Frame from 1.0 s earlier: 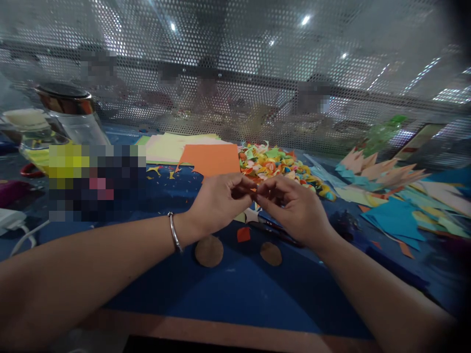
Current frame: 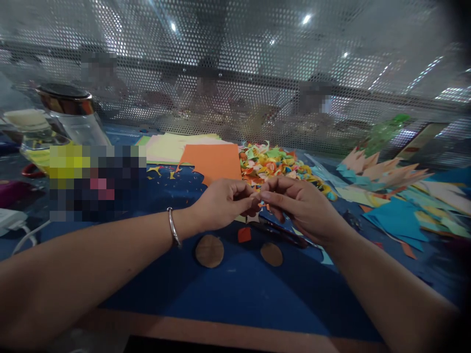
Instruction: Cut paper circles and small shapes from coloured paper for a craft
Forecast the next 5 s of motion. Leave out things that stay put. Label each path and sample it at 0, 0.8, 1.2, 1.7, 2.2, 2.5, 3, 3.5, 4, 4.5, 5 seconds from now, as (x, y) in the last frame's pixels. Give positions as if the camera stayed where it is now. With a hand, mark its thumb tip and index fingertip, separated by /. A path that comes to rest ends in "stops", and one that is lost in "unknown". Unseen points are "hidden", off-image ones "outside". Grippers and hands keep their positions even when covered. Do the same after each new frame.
small orange paper cutout: (244, 234) (244, 234) (244, 234) (244, 234) (244, 234) (244, 234) (244, 234) (244, 234) (244, 234) (243, 226) (245, 199)
pale yellow paper scrap: (240, 218) (240, 218) (240, 218) (237, 208) (234, 192) (230, 187) (229, 187) (227, 186) (227, 186) (227, 186) hidden
tiny peach paper cutout: (260, 195) (260, 195) (256, 198) (251, 222) (253, 228) (252, 235) (252, 235) (252, 232) (254, 198) (258, 198) (259, 201)
left hand: (287, 202)/(280, 210) (284, 202)/(278, 205) (265, 191)/(265, 192) (262, 208)/(256, 196) (253, 189)/(258, 181) (248, 187)/(255, 175) (273, 200)/(266, 199) (275, 240)/(271, 236) (281, 206)/(274, 204) (270, 237)/(262, 224) (270, 209)/(273, 206)
right hand: (283, 195)/(288, 201) (283, 192)/(291, 201) (282, 197)/(288, 204) (277, 225)/(281, 230) (278, 227)/(282, 233) (278, 222)/(281, 227) (279, 215)/(280, 212) (280, 211)/(284, 215) (280, 200)/(283, 206) (284, 199)/(291, 205) (285, 200)/(288, 204)

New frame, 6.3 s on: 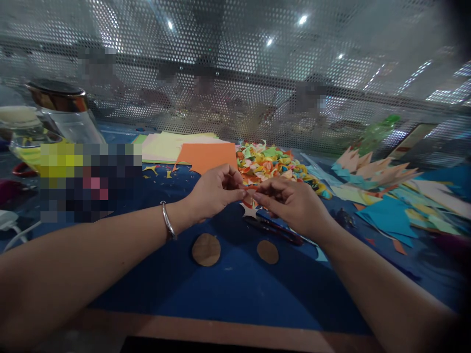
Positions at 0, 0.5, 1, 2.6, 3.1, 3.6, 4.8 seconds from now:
dark blue hot glue gun: hidden hidden hidden (378, 249) (372, 254) (366, 259) (314, 259)
small orange paper cutout: (248, 197) (249, 189) (247, 193) (249, 189) (250, 192) (254, 198) (259, 207)
left hand: (273, 196)/(264, 187) (278, 200)/(267, 186) (274, 197)/(264, 187) (276, 199)/(266, 197) (276, 202)/(267, 199) (276, 207)/(270, 204) (276, 215)/(274, 213)
right hand: (276, 197)/(280, 200) (276, 196)/(281, 201) (278, 197)/(279, 204) (372, 245)/(371, 233) unknown

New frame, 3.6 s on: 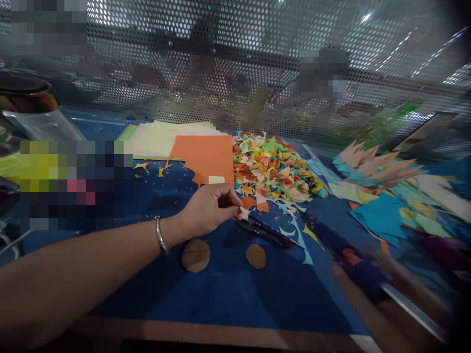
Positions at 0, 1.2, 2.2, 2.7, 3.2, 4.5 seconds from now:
dark blue hot glue gun: (352, 263) (301, 264) (305, 268) (311, 269) hidden (354, 254)
small orange paper cutout: (247, 203) (251, 213) (250, 210) (249, 210) (240, 199) (246, 208)
left hand: (268, 214)/(262, 210) (268, 222)/(265, 221) (272, 220)/(269, 202) (277, 219)/(272, 213) (273, 210)/(260, 202) (269, 220)/(271, 214)
right hand: (349, 270)/(352, 261) (316, 275)/(306, 260) (320, 277)/(312, 261) (326, 276)/(323, 263) unknown

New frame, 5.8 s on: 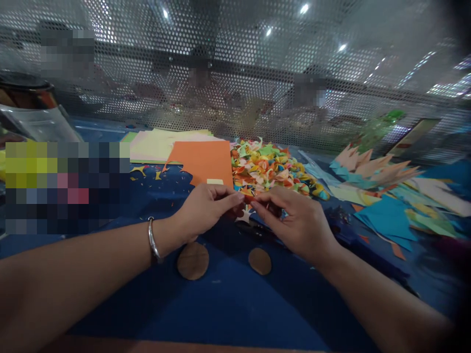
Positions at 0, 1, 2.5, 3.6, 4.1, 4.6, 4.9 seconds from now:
left hand: (273, 198)/(272, 209) (273, 193)/(274, 199) (278, 200)/(270, 207) (278, 208)/(271, 201) (278, 205)/(269, 200) (276, 203)/(274, 201) (276, 209)/(273, 197)
right hand: (280, 205)/(281, 211) (276, 211)/(274, 208) (275, 211)/(272, 215) (275, 215)/(271, 216) (275, 211)/(272, 215) (277, 209)/(274, 214) (282, 207)/(280, 212)

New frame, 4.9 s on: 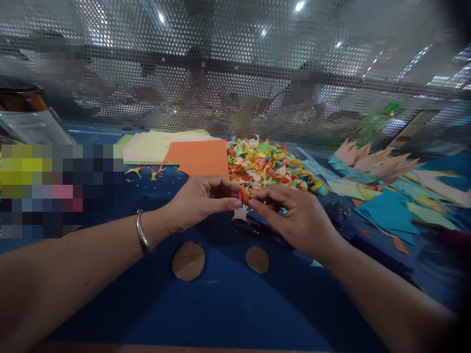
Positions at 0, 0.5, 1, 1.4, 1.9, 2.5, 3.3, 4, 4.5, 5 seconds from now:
dark blue hot glue gun: (363, 241) (363, 241) (363, 241) (363, 241) (363, 241) (363, 241) (363, 241) (347, 258) (319, 287) (305, 278)
small orange paper cutout: (244, 196) (244, 197) (245, 199) (244, 200) (244, 201) (243, 209) (235, 204) (244, 213) (242, 217) (245, 222)
left hand: (269, 207)/(267, 196) (269, 210)/(269, 197) (269, 208)/(268, 198) (269, 211)/(268, 200) (266, 206)/(268, 200) (266, 218)/(267, 194) (260, 206)/(259, 189) (265, 215)/(261, 198) (262, 219)/(262, 202) (262, 223)/(264, 207)
right hand: (276, 205)/(274, 210) (277, 204)/(275, 209) (277, 204)/(276, 210) (276, 205)/(276, 211) (276, 206)/(275, 211) (279, 207)/(278, 213) (384, 244)/(387, 235) unknown

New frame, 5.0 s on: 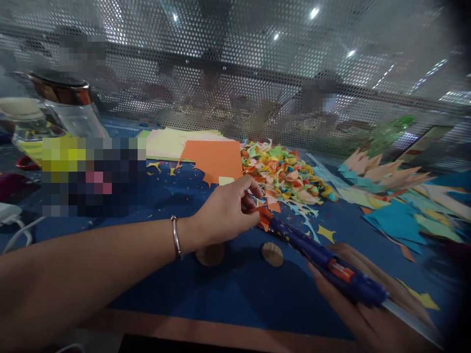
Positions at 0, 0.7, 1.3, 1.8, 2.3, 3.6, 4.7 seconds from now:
dark blue hot glue gun: (331, 264) (325, 264) (328, 263) (363, 250) (381, 242) (388, 255) (388, 255)
small orange paper cutout: (264, 217) (265, 219) (265, 220) (264, 213) (260, 205) (267, 205) (270, 201)
left hand: (281, 218)/(283, 204) (282, 220)/(283, 207) (282, 220)/(284, 208) (282, 215)/(281, 209) (279, 206)/(278, 204) (290, 208)/(282, 215) (262, 187)/(262, 171)

